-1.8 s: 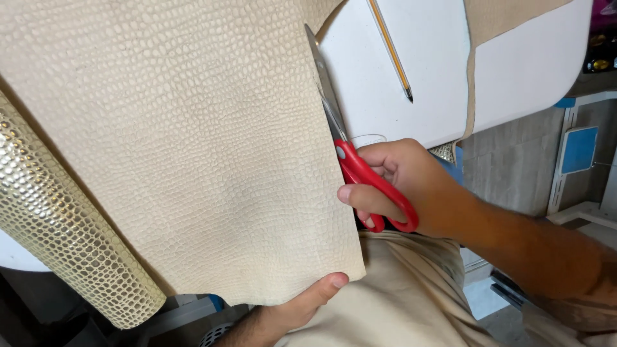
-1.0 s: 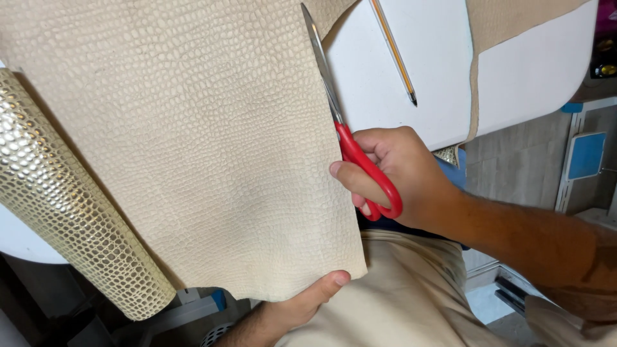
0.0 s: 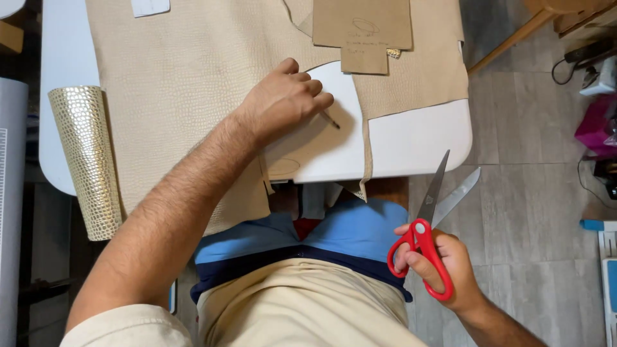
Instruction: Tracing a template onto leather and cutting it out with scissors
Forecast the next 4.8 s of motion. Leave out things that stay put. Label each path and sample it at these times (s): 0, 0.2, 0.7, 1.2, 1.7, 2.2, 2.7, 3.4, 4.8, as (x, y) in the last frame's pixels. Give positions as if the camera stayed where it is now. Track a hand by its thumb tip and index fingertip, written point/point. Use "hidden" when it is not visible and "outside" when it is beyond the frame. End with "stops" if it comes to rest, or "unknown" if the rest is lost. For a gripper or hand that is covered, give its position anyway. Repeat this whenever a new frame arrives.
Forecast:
red-handled scissors: (421, 229) (434, 228) (409, 239) (344, 162) (318, 141) (333, 143) (284, 125) (284, 121) (286, 127)
beige and gold crocodile-pattern leather sheet: (202, 87) (202, 87) (202, 87) (202, 87) (151, 62) (160, 81) (163, 81) (179, 76) (175, 60)
orange ballpoint pen: (326, 117) (321, 118) (316, 76) (303, 46) stops
left hand: (312, 107)/(315, 106) (314, 98)/(310, 101) (286, 59)/(298, 68) (244, 145)/(220, 112) (231, 121)/(234, 125) (220, 120)/(229, 119) (228, 122)/(234, 124) (219, 128)/(179, 102) (228, 130)/(180, 103)
right hand: (406, 252)/(401, 263) (420, 248)/(411, 252) (396, 265)/(387, 272) (339, 190)/(329, 172) (326, 165)/(342, 144) (334, 162)/(337, 162) (288, 148)/(293, 143) (281, 138)/(295, 132) (293, 140)/(309, 133)

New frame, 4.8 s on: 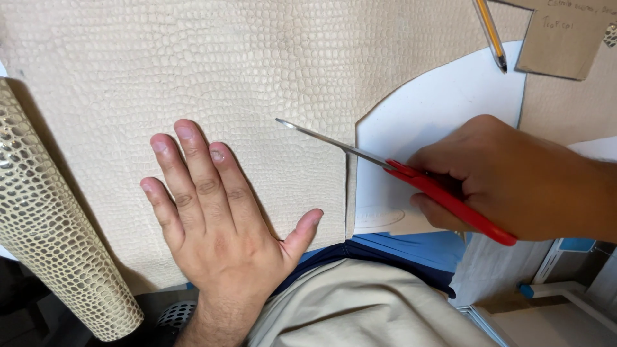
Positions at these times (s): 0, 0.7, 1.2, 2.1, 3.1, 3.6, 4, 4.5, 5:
red-handled scissors: (397, 170) (369, 155) (384, 155) (370, 135) (334, 127) (369, 130) (339, 118) (316, 118) (313, 119)
beige and gold crocodile-pattern leather sheet: (227, 106) (189, 106) (187, 105) (177, 97) (136, 114) (130, 114) (113, 110) (110, 118) (106, 119)
left hand: (321, 218)/(214, 145) (310, 223)/(246, 179) (309, 223)/(248, 180) (302, 213)/(248, 184) (276, 227)/(234, 185) (272, 224)/(233, 185) (262, 223)/(232, 178) (260, 228)/(230, 178) (255, 229)/(228, 179)
right hand: (414, 205)/(447, 201) (380, 206)/(430, 189) (402, 200)/(416, 196) (402, 175)/(411, 169) (354, 168)/(383, 157) (401, 183)/(404, 165) (369, 166)/(385, 148) (332, 169)/(352, 144) (329, 168)/(352, 150)

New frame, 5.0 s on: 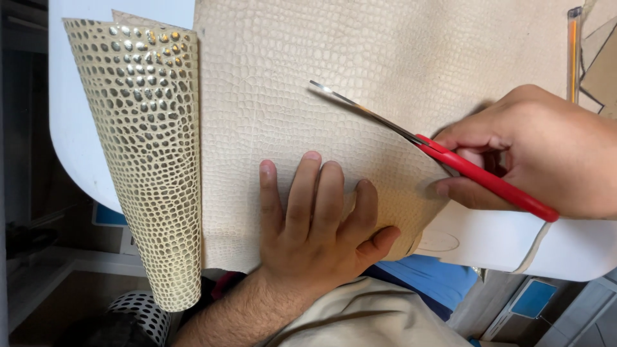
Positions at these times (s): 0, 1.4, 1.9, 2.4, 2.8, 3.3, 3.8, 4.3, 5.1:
red-handled scissors: (428, 147) (396, 112) (374, 101) (353, 90) (346, 86) (318, 98) (489, 134) outside outside
beige and gold crocodile-pattern leather sheet: (328, 111) (312, 100) (307, 95) (301, 96) (296, 96) (288, 110) (328, 99) (385, 141) (359, 223)
left hand: (396, 237)/(363, 184) (391, 232)/(360, 182) (391, 227)/(360, 178) (392, 228)/(361, 182) (390, 233)/(358, 185) (387, 240)/(353, 194) (402, 237)/(389, 164) (425, 260)/(462, 195) (482, 241)/(530, 174)
right hand: (434, 194)/(460, 182) (483, 145)/(484, 130) unknown

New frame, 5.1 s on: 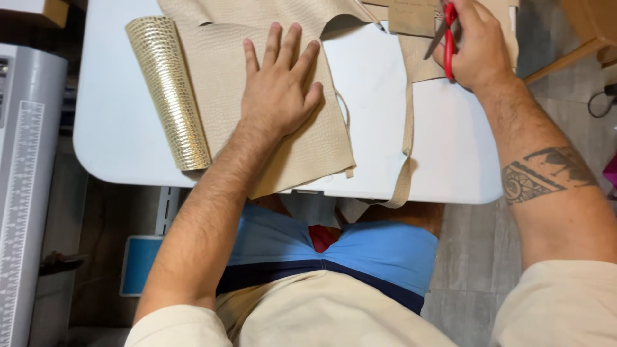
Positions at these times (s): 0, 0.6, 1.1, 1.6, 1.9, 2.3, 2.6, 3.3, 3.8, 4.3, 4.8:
red-handled scissors: (447, 37) (382, 225) (302, 262) (272, 252) (254, 232) (257, 229) (262, 233) (261, 223) (257, 218) (257, 215) (251, 213)
beige and gold crocodile-pattern leather sheet: (251, 82) (239, 139) (227, 146) (229, 155) (229, 157) (227, 161) (228, 164) (223, 165) stops
left hand: (320, 85)/(315, 41) (185, 164)/(147, 133) (160, 208)/(176, 197) (230, 188)/(233, 199) (234, 195)/(236, 206) (239, 195)/(241, 206) (239, 196)/(241, 206) (240, 196)/(241, 212) (234, 189)/(233, 210) stops
right hand: (439, 44)/(444, 7) (358, 249)/(356, 210) (294, 284)/(295, 274) (266, 278)/(271, 276) (242, 256)/(251, 256) (248, 248)/(250, 242) (255, 251)/(255, 247) (255, 242)/(257, 239) (248, 239)/(251, 235) (250, 234)/(253, 231) (239, 234)/(245, 234)

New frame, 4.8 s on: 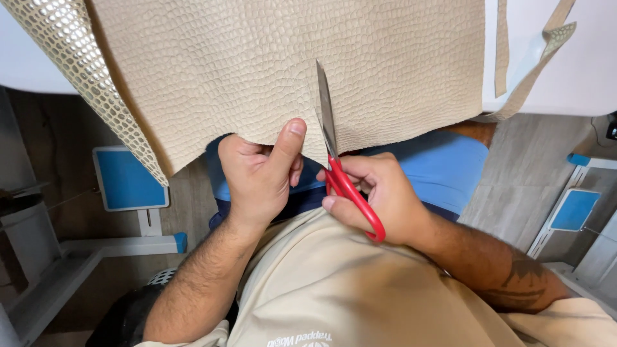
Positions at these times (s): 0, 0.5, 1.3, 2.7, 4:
red-handled scissors: (335, 164) (332, 146) (333, 150) (323, 108) (318, 74)
beige and gold crocodile-pattern leather sheet: (275, 72) (269, 72) (271, 66) (263, 66) (262, 66)
left hand: (298, 123)/(299, 160) (298, 124)/(297, 158) (289, 114)/(295, 153) (292, 120)/(296, 123) (294, 121)/(300, 117)
right hand: (319, 198)/(327, 197) (327, 182)/(338, 193) (324, 190)/(334, 200) (315, 154)/(334, 167) (299, 116)/(317, 141)

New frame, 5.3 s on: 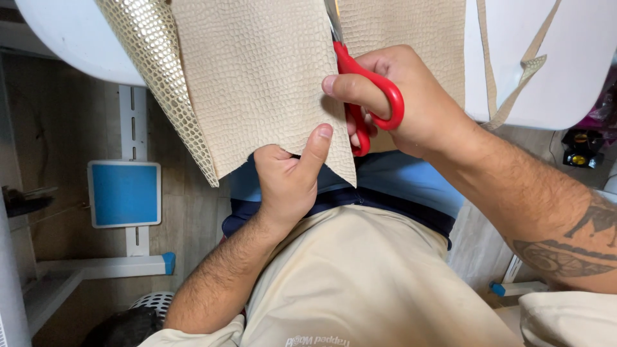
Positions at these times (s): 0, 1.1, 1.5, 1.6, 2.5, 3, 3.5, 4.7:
red-handled scissors: (344, 60) (341, 59) (341, 64) (342, 61) (335, 46) (326, 6) (327, 9) outside
beige and gold crocodile-pattern leather sheet: (284, 82) (288, 70) (303, 58) (299, 55) (288, 63) stops
left hand: (327, 131)/(338, 135) (320, 141)/(308, 181) (308, 51)/outside (301, 33)/outside (306, 35)/outside (303, 23)/outside (301, 26)/outside (295, 20)/outside
right hand: (322, 85)/(351, 117) (328, 88)/(348, 114) (326, 96)/(349, 120) (325, 94)/(348, 122) (317, 77)/(343, 111) (302, 41)/(329, 76) (310, 43)/(334, 84) outside/(316, 36)

